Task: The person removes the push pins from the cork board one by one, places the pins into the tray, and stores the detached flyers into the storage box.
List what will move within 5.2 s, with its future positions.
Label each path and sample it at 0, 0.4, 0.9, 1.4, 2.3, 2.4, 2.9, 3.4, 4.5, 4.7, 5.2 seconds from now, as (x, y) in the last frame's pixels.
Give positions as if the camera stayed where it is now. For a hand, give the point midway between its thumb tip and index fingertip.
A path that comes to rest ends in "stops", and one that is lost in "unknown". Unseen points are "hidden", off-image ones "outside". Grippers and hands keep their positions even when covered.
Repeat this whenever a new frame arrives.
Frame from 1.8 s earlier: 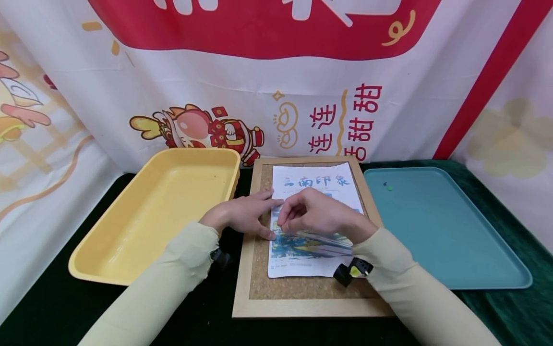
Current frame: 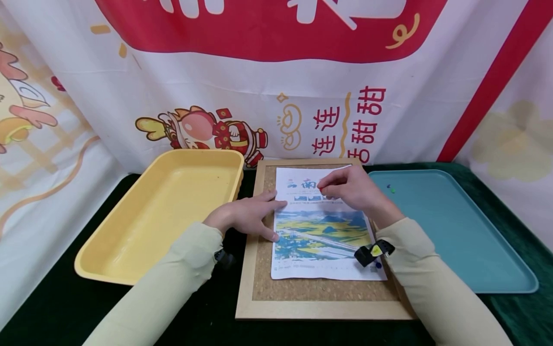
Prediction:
red push pin: (321, 190) (326, 186) (339, 180) (351, 176) hidden hidden hidden (393, 180) hidden hidden hidden
right hand: (315, 189) (321, 184) (332, 178) (344, 175) (363, 171) (366, 170) (378, 171) (387, 175) (395, 186) stops

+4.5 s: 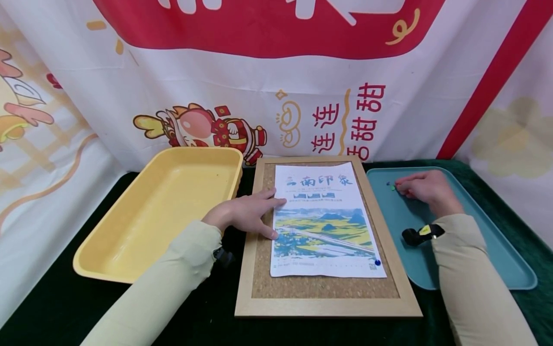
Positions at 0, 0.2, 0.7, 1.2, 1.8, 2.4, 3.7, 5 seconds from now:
right hand: (394, 183) (394, 183) (394, 184) (395, 183) (394, 181) (392, 180) (383, 218) (370, 255)

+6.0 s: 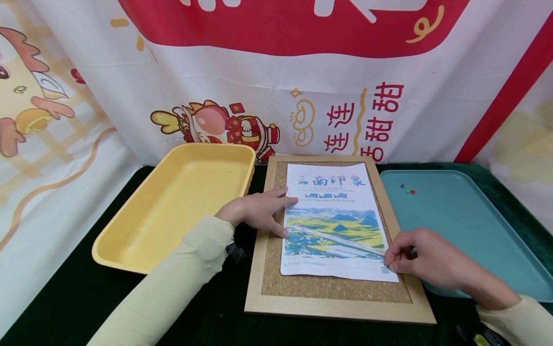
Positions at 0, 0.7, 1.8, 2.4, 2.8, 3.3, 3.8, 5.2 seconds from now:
right hand: (385, 263) (386, 264) (381, 241) (384, 214) (389, 195) (398, 179) (407, 172) (411, 192)

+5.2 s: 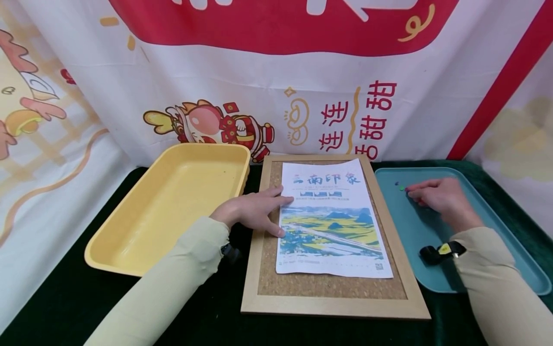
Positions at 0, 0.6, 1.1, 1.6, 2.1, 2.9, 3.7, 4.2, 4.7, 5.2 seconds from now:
landscape-print paper flyer: (328, 215) (328, 215) (328, 215) (328, 215) (328, 215) (330, 197) (322, 189) (299, 177) (259, 179) (215, 187)
right hand: (405, 190) (404, 187) (382, 183) (362, 189) (360, 192) (367, 181) (363, 171) (340, 159) (302, 152) (262, 159)

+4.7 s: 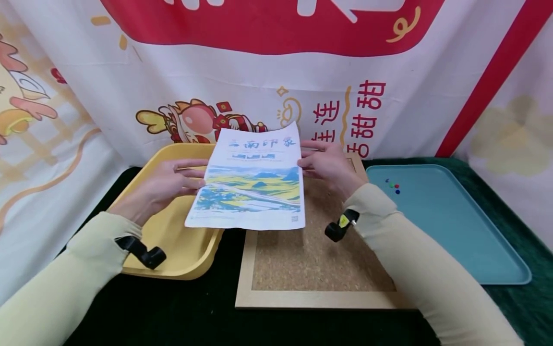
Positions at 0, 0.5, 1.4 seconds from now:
landscape-print paper flyer: (252, 178) (209, 186) (174, 198)
left hand: (205, 171) (163, 178) (129, 188)
right hand: (295, 151) (255, 158) (219, 170)

